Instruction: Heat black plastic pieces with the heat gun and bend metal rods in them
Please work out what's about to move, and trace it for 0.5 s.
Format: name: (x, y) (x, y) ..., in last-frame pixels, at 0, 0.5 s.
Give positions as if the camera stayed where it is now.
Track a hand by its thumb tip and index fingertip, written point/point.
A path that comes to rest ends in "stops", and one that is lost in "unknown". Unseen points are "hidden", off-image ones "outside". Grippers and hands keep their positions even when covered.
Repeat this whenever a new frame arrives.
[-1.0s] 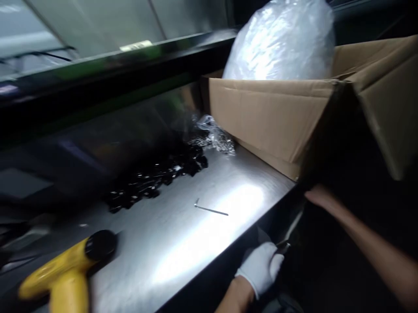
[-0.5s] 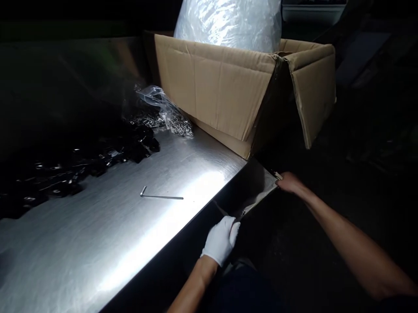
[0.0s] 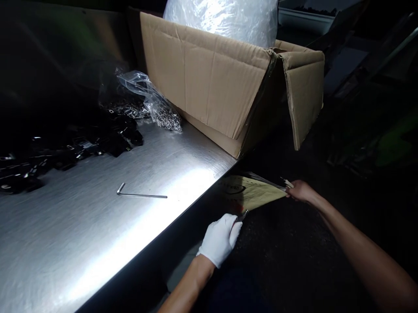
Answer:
red and black pliers: (240, 218) (253, 221)
cream-handled pliers: (288, 184) (289, 175)
left hand: (239, 223)/(238, 226) (250, 227)/(246, 230)
right hand: (283, 191)/(286, 191) (281, 182)/(287, 176)

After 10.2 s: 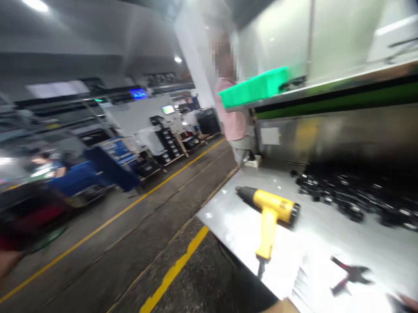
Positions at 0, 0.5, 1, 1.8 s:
red and black pliers: (351, 275) (317, 262) (322, 270) hidden
small black plastic piece: hidden (401, 281) (414, 292) (380, 302)

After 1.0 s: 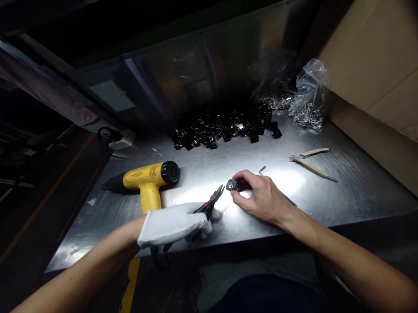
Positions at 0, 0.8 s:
small black plastic piece: (233, 185) (211, 214)
right hand: (235, 191)/(231, 178) (216, 221)/(205, 204)

